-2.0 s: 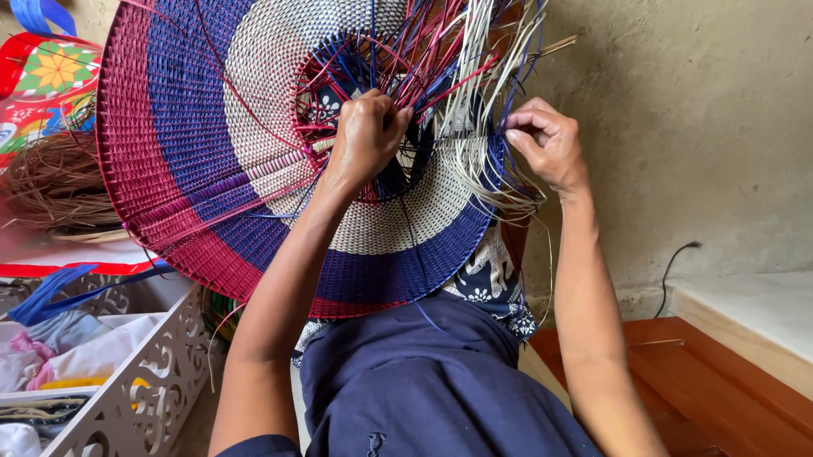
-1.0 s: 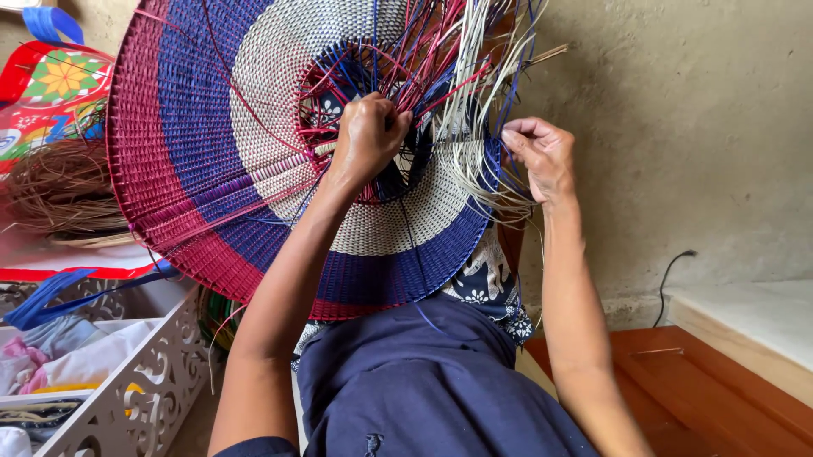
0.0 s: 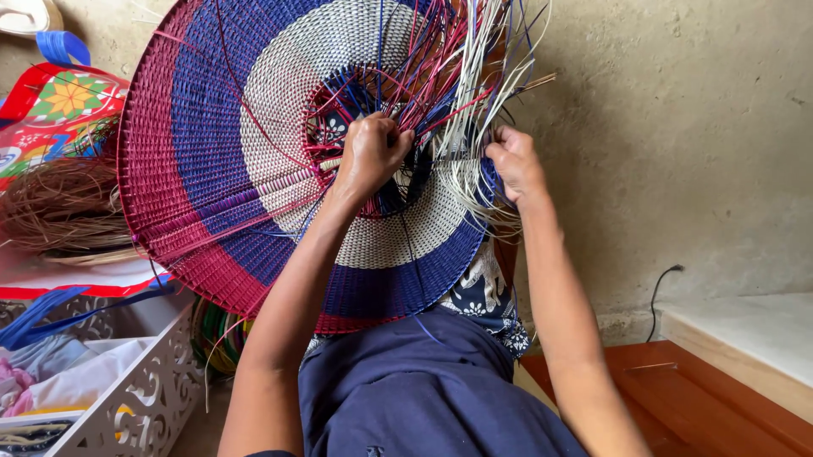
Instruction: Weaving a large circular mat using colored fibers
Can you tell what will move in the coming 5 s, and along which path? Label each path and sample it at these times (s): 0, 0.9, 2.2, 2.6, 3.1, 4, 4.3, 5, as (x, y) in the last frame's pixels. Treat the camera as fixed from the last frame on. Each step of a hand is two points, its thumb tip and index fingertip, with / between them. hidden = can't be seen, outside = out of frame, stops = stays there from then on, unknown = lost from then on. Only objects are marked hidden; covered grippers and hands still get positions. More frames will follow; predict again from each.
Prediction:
blue fiber strand: (495, 132) (495, 144) (495, 154) (495, 154) (493, 156) (492, 156) (493, 155) (499, 148)
left hand: (412, 137)/(396, 149) (411, 137)/(396, 150) (395, 144)/(387, 148) (424, 163)/(415, 162) (423, 163)/(415, 162) (421, 160)/(414, 160) (414, 164)/(400, 160) (385, 157)/(374, 158)
right hand: (487, 154)/(480, 141) (496, 149)/(492, 149) (494, 172)/(505, 156) (494, 176)/(500, 160) (493, 177)/(498, 161) (492, 177)/(503, 159) (495, 176)/(511, 158) (501, 168)/(513, 152)

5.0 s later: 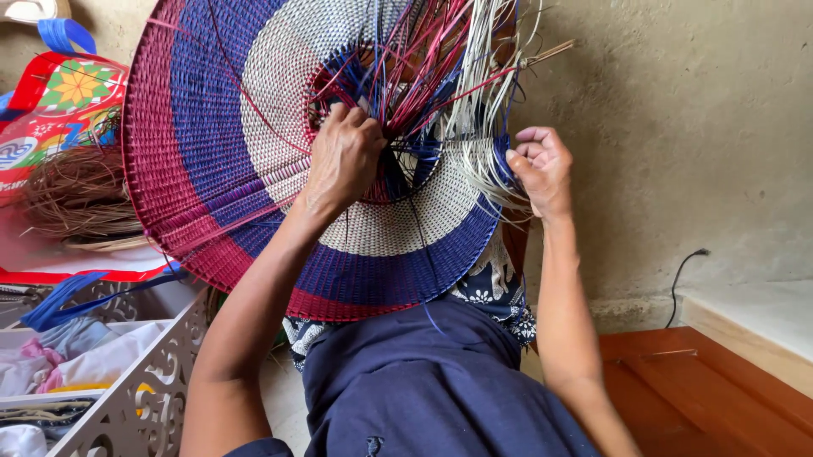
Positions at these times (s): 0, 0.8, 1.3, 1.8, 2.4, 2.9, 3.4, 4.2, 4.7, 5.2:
blue fiber strand: (506, 131) (499, 125) (527, 126) (529, 120) (521, 130) (514, 107) (518, 116) (514, 109) (505, 102) (506, 129)
right hand: (508, 152)/(520, 135) (503, 121)/(496, 122) (520, 122)/(519, 128) (516, 125)/(515, 131) (503, 135)/(506, 126) (502, 131)/(503, 108) (509, 137)/(509, 106) (501, 133)/(506, 116) (497, 137)/(502, 111) (513, 137)/(515, 115)

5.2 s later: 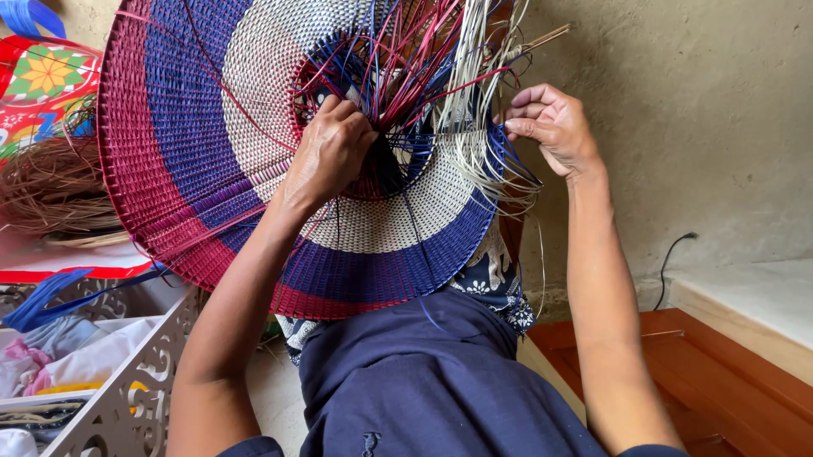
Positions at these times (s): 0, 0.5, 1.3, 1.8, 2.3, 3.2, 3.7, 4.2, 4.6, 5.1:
blue fiber strand: (506, 117) (511, 87) (504, 110) (528, 96) (601, 110) (507, 135) (500, 125) (501, 124) (498, 123) (498, 112)
right hand: (513, 125)/(515, 102) (498, 123)/(499, 112) (502, 125)/(500, 127) (563, 93)/(557, 99) (711, 120)/(723, 108) (514, 117)/(503, 127) (498, 104)/(485, 108) (508, 124)/(504, 117) (497, 133)/(501, 119) (498, 121)/(501, 107)

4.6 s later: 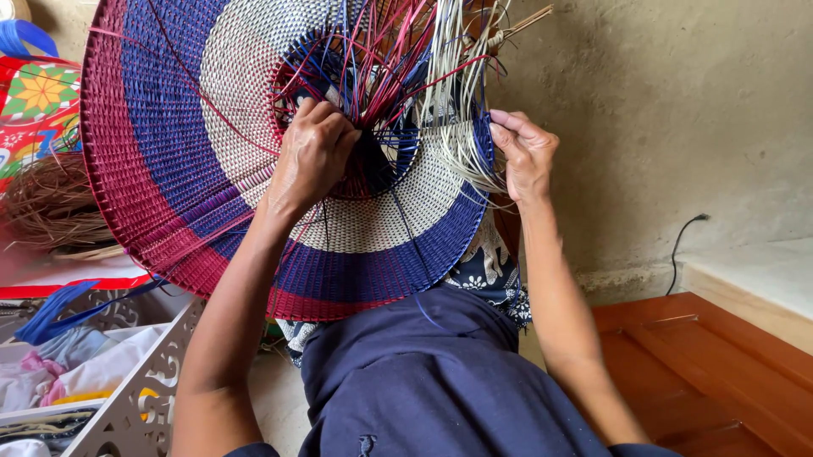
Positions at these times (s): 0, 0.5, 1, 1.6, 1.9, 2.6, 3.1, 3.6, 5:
blue fiber strand: (488, 117) (489, 105) (490, 108) (507, 102) (502, 92) (513, 88) (502, 85) (493, 95) (562, 70)
right hand: (487, 128)/(491, 112) (488, 115)/(491, 100) (493, 114)/(490, 101) (506, 104)/(518, 87) (492, 116)/(510, 75) (500, 113)/(547, 66) (488, 113)/(500, 90) (476, 109)/(480, 93) (671, 24)/(681, 2)

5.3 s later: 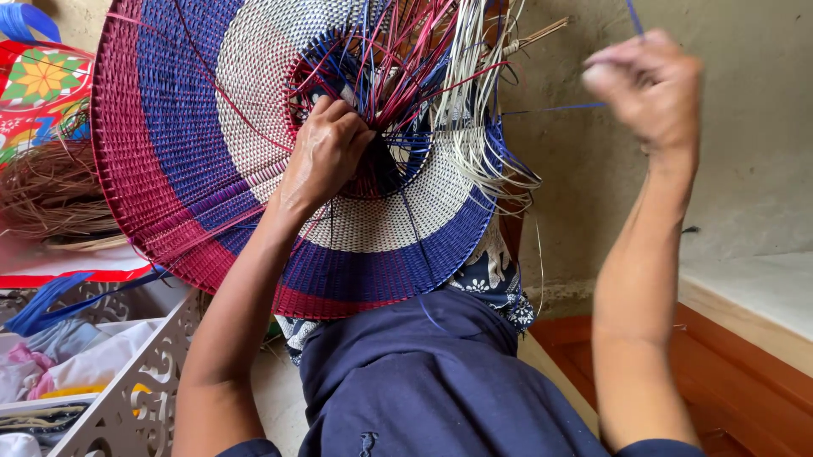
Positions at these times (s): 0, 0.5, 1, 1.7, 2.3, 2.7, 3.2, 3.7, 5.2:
blue fiber strand: (578, 105) (544, 87) (521, 95) (418, 112) (407, 112) (423, 100) stops
left hand: (370, 133)/(356, 141) (370, 133)/(358, 139) (371, 134)/(357, 141) (355, 133)/(353, 136) (371, 131)/(367, 134) (349, 137)/(361, 128) (379, 137)/(369, 138) stops
right hand: (591, 83)/(600, 63) (558, 81)/(559, 79) (520, 97)/(505, 101) (321, 122)/(325, 127) (276, 76)/(293, 95) (324, 162)/(294, 111) (524, 116)/(512, 112) (516, 118)/(512, 118) (502, 117)/(501, 105)

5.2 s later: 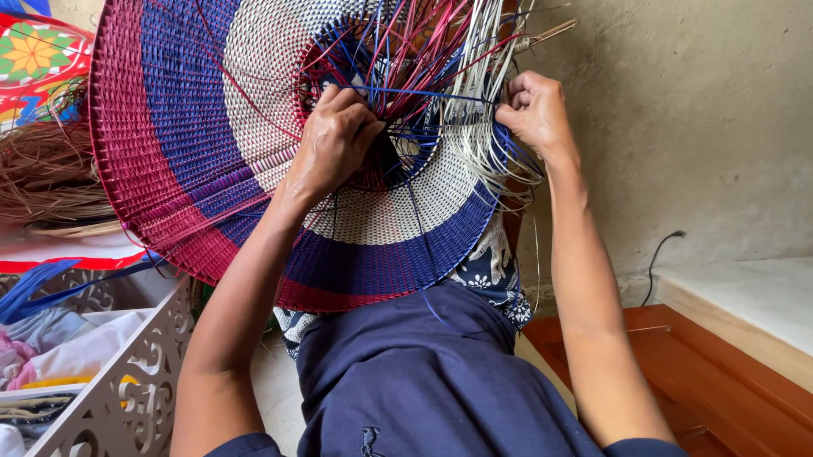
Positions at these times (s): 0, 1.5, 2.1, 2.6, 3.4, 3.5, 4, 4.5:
blue fiber strand: (429, 94) (447, 110) (493, 108) (547, 85) (689, 53) (703, 53) (523, 121) (510, 112)
left hand: (380, 125)/(370, 130) (382, 131)/(372, 132) (380, 130)/(369, 133) (375, 130)/(366, 133) (528, 103)/(554, 80) (534, 105)/(533, 101) (472, 122)/(474, 123) (482, 99)/(481, 104)
right hand: (502, 113)/(502, 101) (516, 107)/(512, 98) (524, 108)/(534, 95) (597, 54)/(599, 52) (676, 43)/(704, 39) (655, 58)/(689, 56) (505, 128)/(517, 100) (499, 130)/(511, 106)

